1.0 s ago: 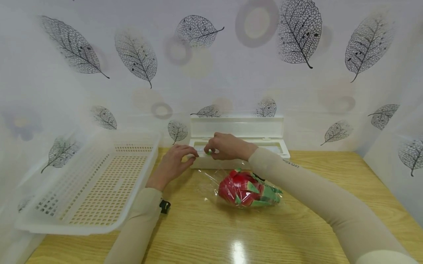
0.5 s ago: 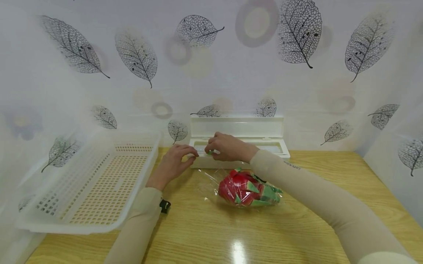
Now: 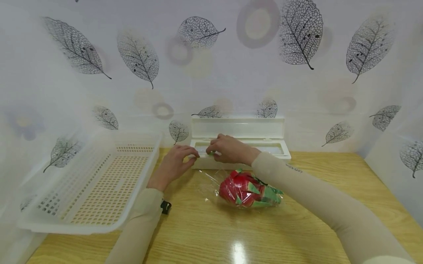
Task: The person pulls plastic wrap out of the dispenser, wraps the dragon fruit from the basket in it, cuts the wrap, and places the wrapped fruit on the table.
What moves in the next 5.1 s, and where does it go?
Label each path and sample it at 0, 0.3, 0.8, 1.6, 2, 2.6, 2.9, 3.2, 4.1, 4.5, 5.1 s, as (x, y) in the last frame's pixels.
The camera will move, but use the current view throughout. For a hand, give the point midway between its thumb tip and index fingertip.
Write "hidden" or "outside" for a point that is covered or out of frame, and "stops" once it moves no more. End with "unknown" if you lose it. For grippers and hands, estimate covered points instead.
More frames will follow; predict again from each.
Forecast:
small green slide cutter: (211, 153) (212, 153) (212, 153) (215, 153) (216, 153) (216, 153) (217, 153) (217, 153) (222, 153) stops
left hand: (197, 159) (197, 159) (196, 159) (197, 159) (197, 158) (196, 159) (197, 159) (196, 160) (196, 160) (196, 154) (207, 161)
right hand: (211, 156) (211, 156) (212, 157) (215, 157) (215, 157) (215, 157) (215, 157) (216, 158) (221, 157) stops

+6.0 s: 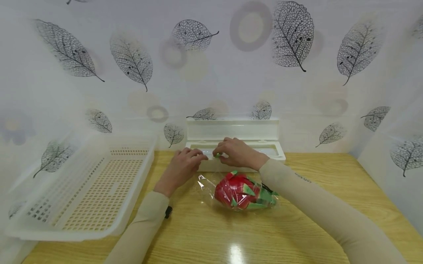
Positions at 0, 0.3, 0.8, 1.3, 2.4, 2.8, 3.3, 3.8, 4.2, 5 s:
small green slide cutter: (218, 155) (219, 155) (220, 155) (222, 155) (225, 156) (226, 155) stops
right hand: (217, 159) (217, 159) (219, 159) (220, 159) (224, 159) (224, 159) (224, 159) (225, 159) stops

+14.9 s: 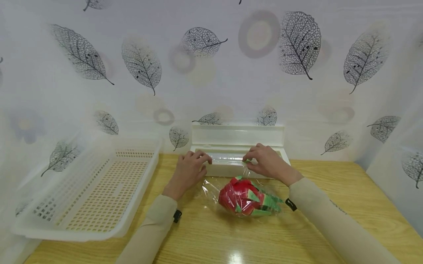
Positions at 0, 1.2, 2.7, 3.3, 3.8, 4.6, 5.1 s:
small green slide cutter: (247, 161) (249, 161) (254, 162) (255, 162) (256, 162) (259, 163) (259, 163)
right hand: (245, 165) (248, 165) (252, 165) (253, 165) (254, 165) (258, 165) (258, 165)

